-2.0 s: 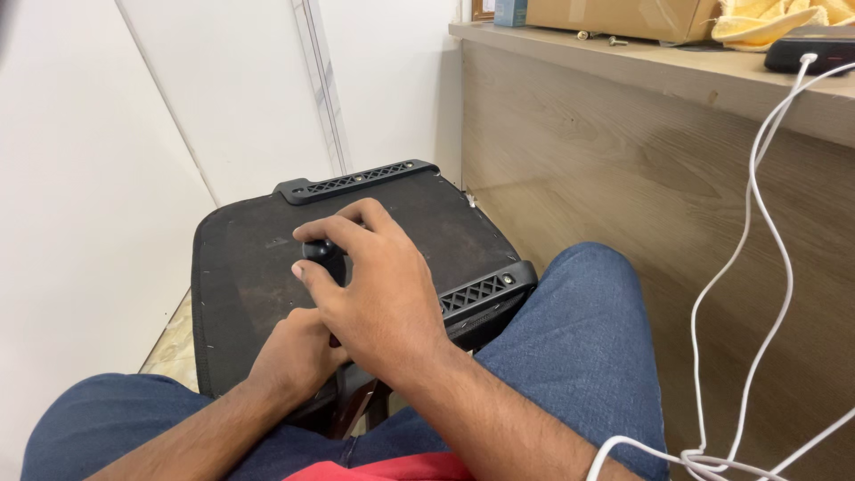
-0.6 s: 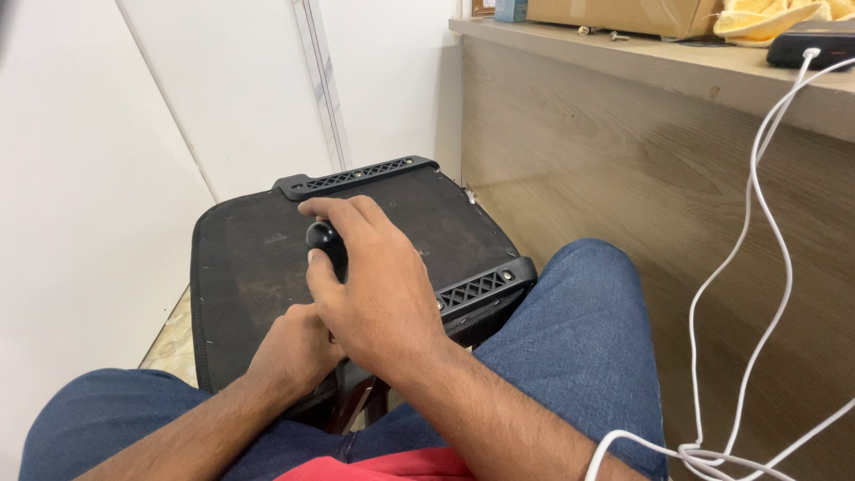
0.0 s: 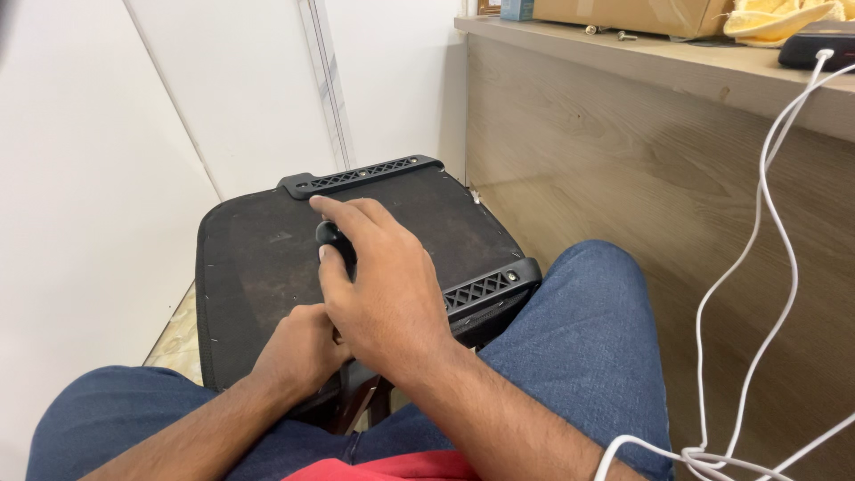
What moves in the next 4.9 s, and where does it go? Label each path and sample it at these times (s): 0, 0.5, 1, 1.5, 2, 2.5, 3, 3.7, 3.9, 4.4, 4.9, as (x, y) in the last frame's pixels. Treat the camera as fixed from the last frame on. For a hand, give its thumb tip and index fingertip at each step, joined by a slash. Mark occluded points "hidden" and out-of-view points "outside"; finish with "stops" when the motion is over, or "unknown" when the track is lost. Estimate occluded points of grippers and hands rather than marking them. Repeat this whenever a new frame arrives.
black-handled screwdriver: (339, 249) (339, 251) (337, 252) (336, 252) (332, 258) (328, 259) (328, 261) (332, 263) (338, 258) (331, 253) (328, 267)
left hand: (357, 338)/(339, 347) (360, 345)/(350, 338) (355, 344)/(341, 345) (355, 344)/(346, 337) (356, 345)/(343, 347) (357, 345)/(339, 344) (359, 343)/(342, 349) (355, 342)/(342, 338) (353, 338)/(344, 330) (353, 339)/(339, 334) (357, 332)/(352, 329)
right hand: (328, 249)/(317, 212) (325, 252)/(316, 214) (321, 256)/(312, 229) (315, 255)/(307, 230) (309, 265)/(304, 241) (307, 266)/(302, 240) (296, 264)/(297, 239) (307, 263)/(300, 243) (324, 258)/(307, 229) (313, 261)/(307, 220) (301, 273)/(299, 255)

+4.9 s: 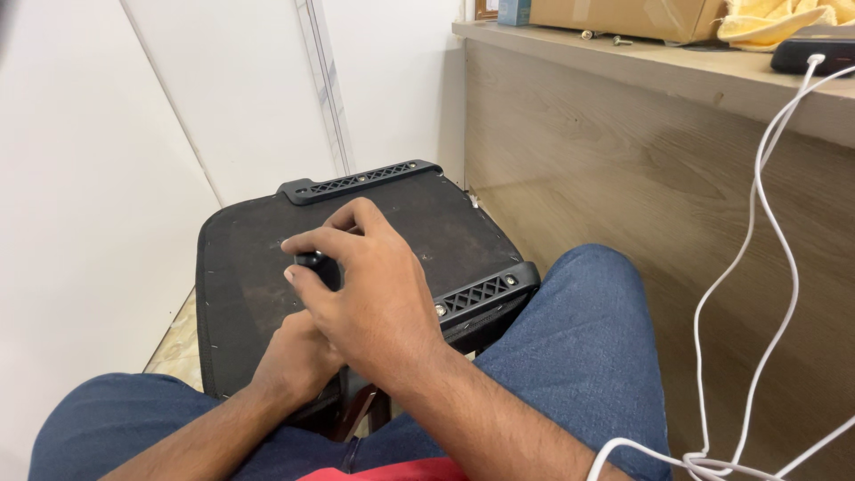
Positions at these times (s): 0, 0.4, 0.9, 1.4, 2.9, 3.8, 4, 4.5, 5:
black-handled screwdriver: (325, 271) (324, 271) (327, 267) (328, 263) (337, 263) (332, 253) (346, 256) (355, 262) (379, 248)
left hand: (356, 336)/(351, 332) (344, 331)/(343, 337) (347, 333)/(343, 336) (342, 336)/(342, 336) (355, 339)/(348, 335) (337, 329)/(354, 310) (341, 322)/(360, 301) (357, 314)/(348, 297) (315, 340)/(325, 305)
right hand: (298, 277)/(296, 259) (290, 275)/(290, 250) (306, 269)/(293, 241) (313, 267)/(297, 234) (319, 256)/(301, 227) (335, 266)/(316, 212) (334, 282)/(359, 202) (328, 267)/(340, 208) (367, 256)/(380, 205)

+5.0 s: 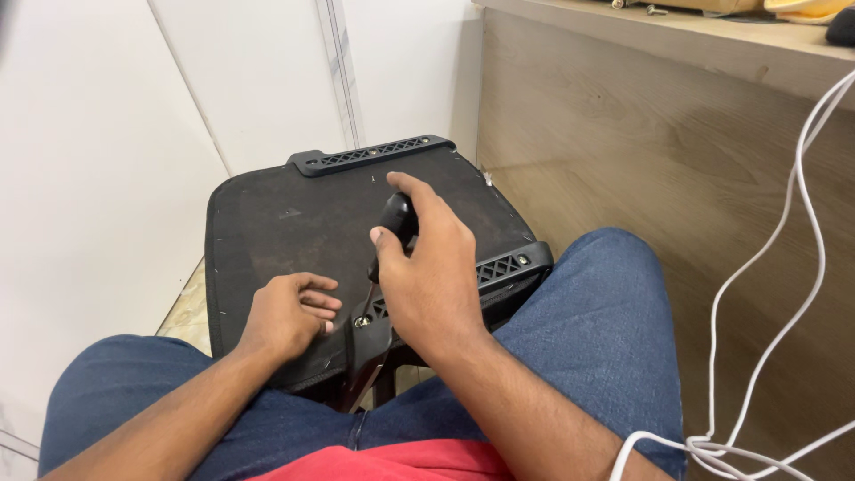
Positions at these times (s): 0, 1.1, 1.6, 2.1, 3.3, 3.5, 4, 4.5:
black-handled screwdriver: (394, 227) (389, 233) (343, 226) (343, 230) (354, 232) (354, 224) (367, 225) (406, 217)
left hand: (323, 319)/(334, 285) (358, 321)/(356, 314) (362, 322)/(344, 325) (352, 318)/(340, 327) (350, 296)/(352, 292) (357, 291)/(356, 280) (364, 292)/(366, 276) (327, 315)/(336, 290)
right hand: (382, 235)/(397, 183) (377, 236)/(384, 180) (308, 230)/(316, 191) (327, 232)/(317, 188) (341, 240)/(333, 183) (356, 242)/(372, 159) (351, 242)/(368, 152) (396, 222)/(421, 167)

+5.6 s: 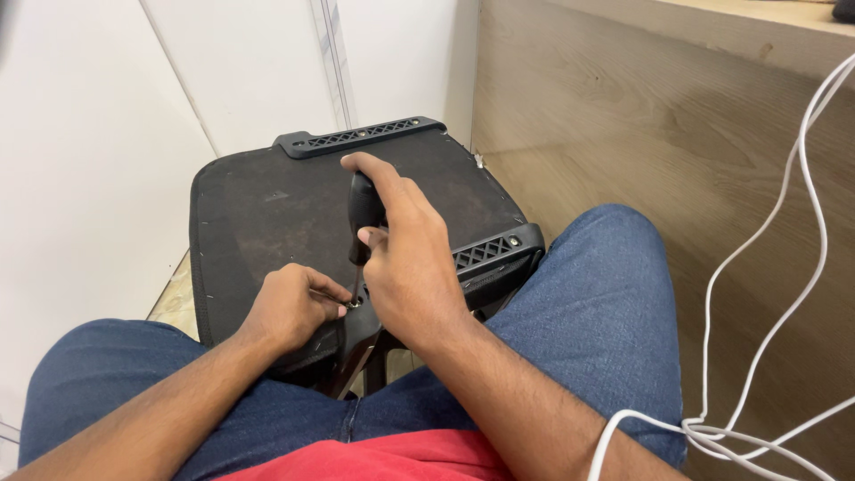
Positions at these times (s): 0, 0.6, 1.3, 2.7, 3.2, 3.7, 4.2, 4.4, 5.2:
black-handled screwdriver: (363, 218) (341, 225) (351, 210) (368, 219) (358, 205) (356, 214) (358, 207) (358, 211) (350, 209)
left hand: (334, 311)/(344, 299) (346, 306)/(338, 302) (354, 300)/(345, 297) (365, 289)/(356, 284) (356, 289)/(361, 261) (357, 288)/(352, 267) (355, 304)/(355, 289) (357, 302)/(355, 293) (350, 306)/(351, 303)
right hand: (371, 231)/(349, 160) (357, 239)/(313, 173) (332, 224)/(340, 144) (352, 211)/(342, 190) (336, 209)/(340, 163) (333, 207)/(323, 185) (347, 204)/(329, 170) (331, 212)/(336, 180) (336, 214)/(325, 189)

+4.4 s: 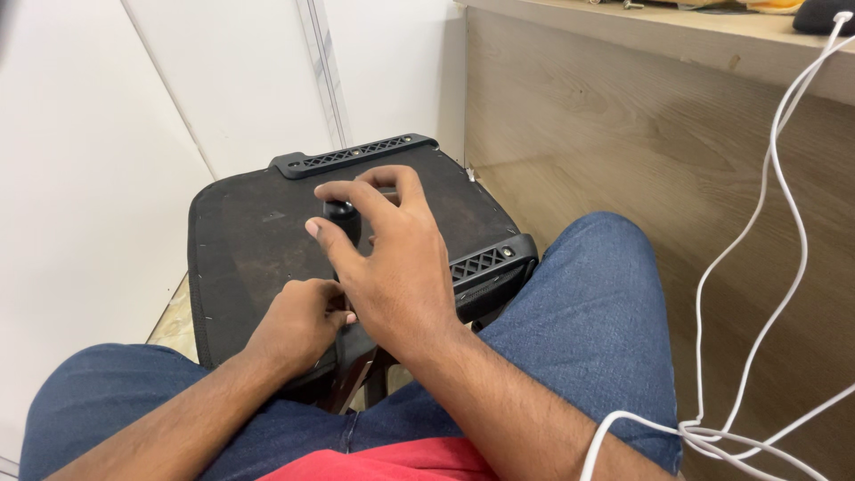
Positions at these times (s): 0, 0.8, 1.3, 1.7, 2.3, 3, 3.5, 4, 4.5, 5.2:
black-handled screwdriver: (347, 224) (340, 223) (333, 239) (321, 232) (330, 238) (341, 229) (318, 238) (331, 239) stops
left hand: (352, 314)/(350, 306) (344, 318)/(346, 316) (347, 318)/(343, 311) (342, 311)/(329, 317) (345, 309)/(335, 319) (349, 322)/(337, 323) (344, 314)/(330, 318) (350, 315)/(342, 317) (330, 320)/(322, 329) (335, 315)/(329, 321)
right hand: (320, 227)/(325, 196) (326, 228)/(315, 205) (303, 250)/(308, 216) (326, 233)/(300, 197) (338, 228)/(309, 193) (329, 232)/(319, 190) (324, 240)/(296, 200) (306, 246)/(302, 208) (305, 247)/(299, 210) (300, 250)/(298, 213)

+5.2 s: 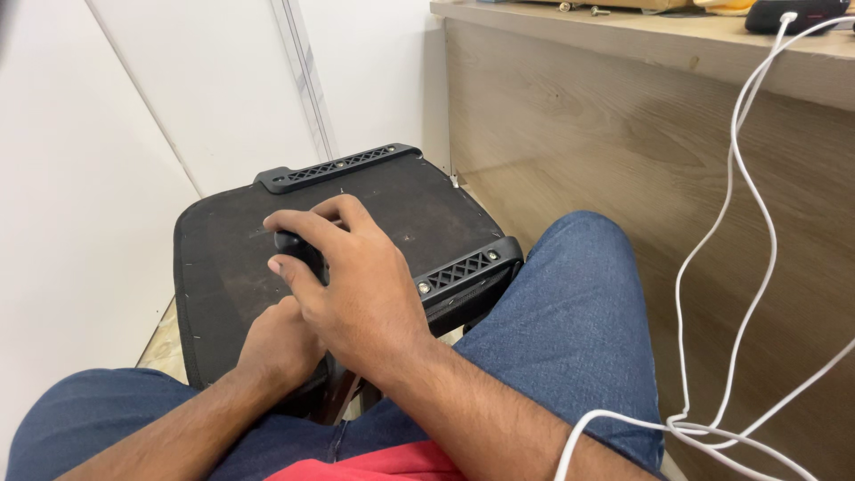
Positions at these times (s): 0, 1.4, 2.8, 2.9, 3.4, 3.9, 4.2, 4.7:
black-handled screwdriver: (305, 255) (305, 248) (321, 245) (322, 243) (326, 247) (324, 230) (310, 241) (332, 235)
left hand: (321, 326)/(316, 332) (327, 313)/(327, 315) (323, 304)/(327, 299) (327, 304)/(330, 302) (322, 306)/(328, 305) (336, 311)/(328, 310) (332, 314)/(331, 299) (329, 311)/(340, 286)
right hand: (274, 263)/(272, 227) (275, 249)/(274, 208) (307, 247)/(297, 207) (308, 241)/(293, 204) (307, 247)/(318, 204) (312, 233)/(311, 192) (312, 229)/(294, 203) (300, 227)/(301, 207)

